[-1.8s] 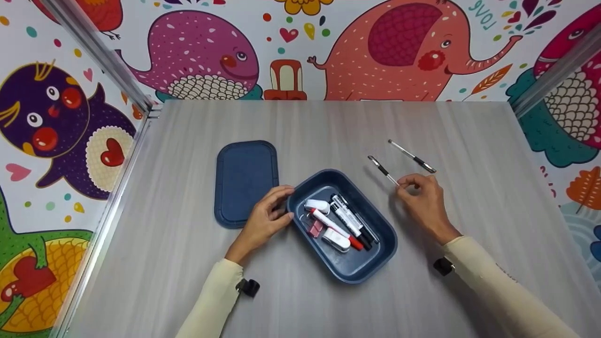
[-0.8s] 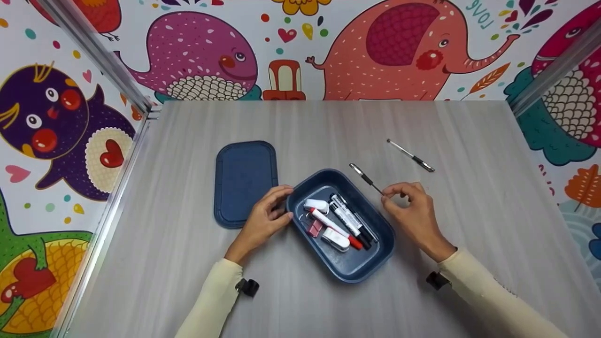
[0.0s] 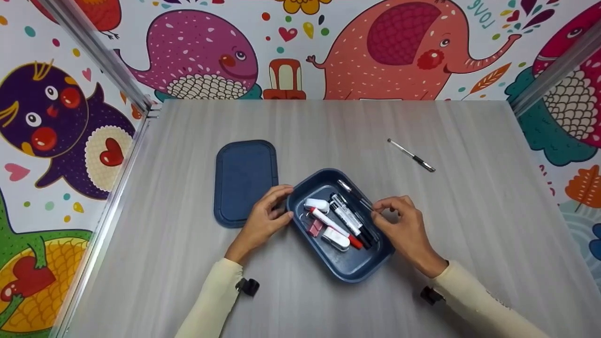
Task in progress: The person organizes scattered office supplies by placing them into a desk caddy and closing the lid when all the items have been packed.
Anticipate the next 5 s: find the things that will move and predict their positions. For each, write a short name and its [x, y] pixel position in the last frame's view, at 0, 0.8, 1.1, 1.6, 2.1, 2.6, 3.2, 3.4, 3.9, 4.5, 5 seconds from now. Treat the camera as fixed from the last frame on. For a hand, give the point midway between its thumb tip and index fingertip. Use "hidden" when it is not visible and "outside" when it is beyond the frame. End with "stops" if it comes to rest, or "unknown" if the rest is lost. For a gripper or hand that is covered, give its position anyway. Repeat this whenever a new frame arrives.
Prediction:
clear pen with black grip: [358, 196] [355, 210] hidden hidden hidden hidden hidden hidden hidden hidden hidden
right hand: [372, 216] [367, 219] [368, 219] [374, 213] [380, 209] [388, 202] [398, 195] [399, 193] [406, 187] [415, 180] [423, 173]

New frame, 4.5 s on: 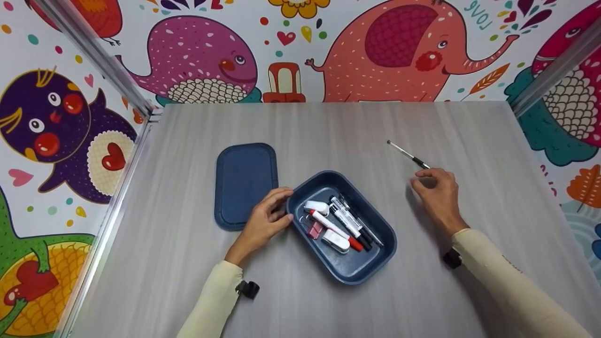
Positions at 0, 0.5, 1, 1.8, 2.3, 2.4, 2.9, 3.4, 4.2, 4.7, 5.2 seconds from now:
clear pen with black grip: [410, 157] [410, 157] [410, 157] [410, 156] [411, 157] [410, 158] [407, 161] [405, 165] [396, 172] [387, 178] [373, 185]
right hand: [414, 182] [423, 174] [425, 171] [419, 169] [419, 170] [418, 171] [414, 176] [414, 183] [407, 189] [398, 195] [385, 203]

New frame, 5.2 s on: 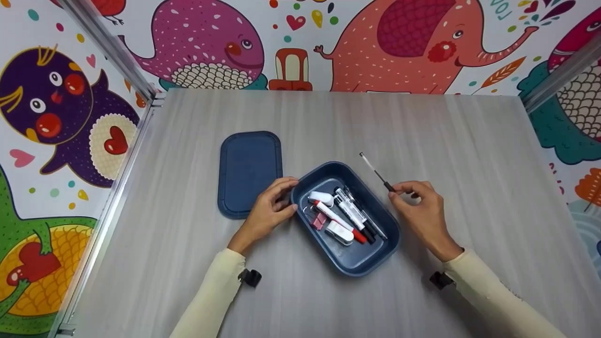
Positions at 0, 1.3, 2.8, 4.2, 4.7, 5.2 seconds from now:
clear pen with black grip: [380, 177] [363, 190] [358, 209] hidden hidden hidden
left hand: [298, 199] [298, 199] [298, 199] [297, 200] [281, 204] [256, 212]
right hand: [391, 196] [373, 209] [369, 212] [371, 215] [338, 227] [300, 244]

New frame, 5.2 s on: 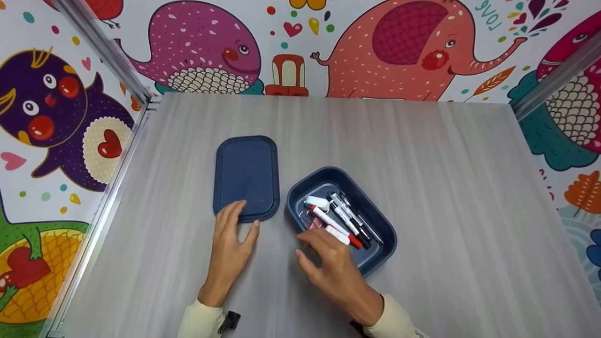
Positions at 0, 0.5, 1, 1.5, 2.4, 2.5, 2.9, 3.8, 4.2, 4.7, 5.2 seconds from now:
blue plastic lid: [246, 178] [246, 178] [246, 178] [246, 178] [246, 180] [247, 180] [245, 182] [240, 176] [253, 175] [274, 176] [297, 180]
left hand: [251, 217] [231, 217] [225, 219] [222, 216] [217, 216] [217, 217] [213, 217] [206, 215] [218, 214] [237, 218] [261, 223]
right hand: [296, 249] [278, 245] [272, 232] [267, 218] [277, 211] [276, 212] [273, 211] [272, 207] [286, 207] [307, 211] [332, 218]

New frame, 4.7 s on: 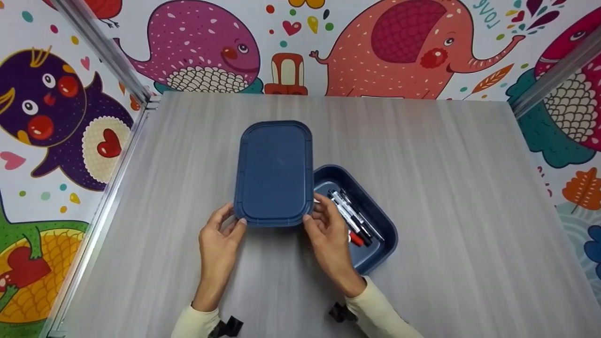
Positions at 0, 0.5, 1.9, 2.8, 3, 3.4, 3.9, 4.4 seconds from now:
blue plastic lid: [274, 174] [297, 178] [331, 194] [353, 197] [355, 194] [361, 189] [370, 187] [363, 185]
left hand: [237, 216] [261, 221] [297, 238] [316, 239] [318, 236] [325, 234] [337, 237] [345, 226]
right hand: [307, 209] [332, 215] [372, 230] [392, 235] [395, 230] [404, 222] [408, 216] [413, 219]

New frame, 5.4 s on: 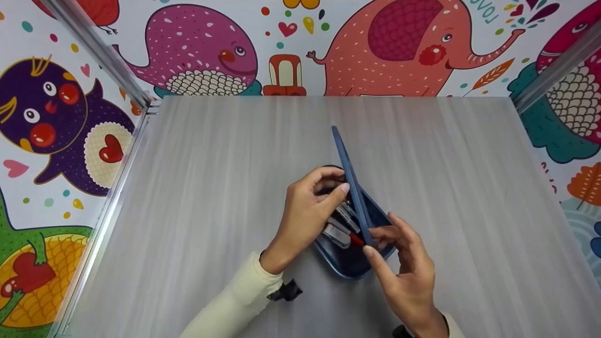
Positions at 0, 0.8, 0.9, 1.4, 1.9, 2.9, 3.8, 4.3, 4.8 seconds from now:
blue plastic lid: [352, 186] [353, 194] [352, 194] [349, 195] [356, 196] [347, 206] [340, 218] stops
left hand: [348, 185] [335, 187] [333, 187] [324, 192] [323, 197] [314, 221] [311, 240] stops
right hand: [377, 237] [353, 245] [351, 245] [373, 217] [392, 200] [379, 192] [371, 202] stops

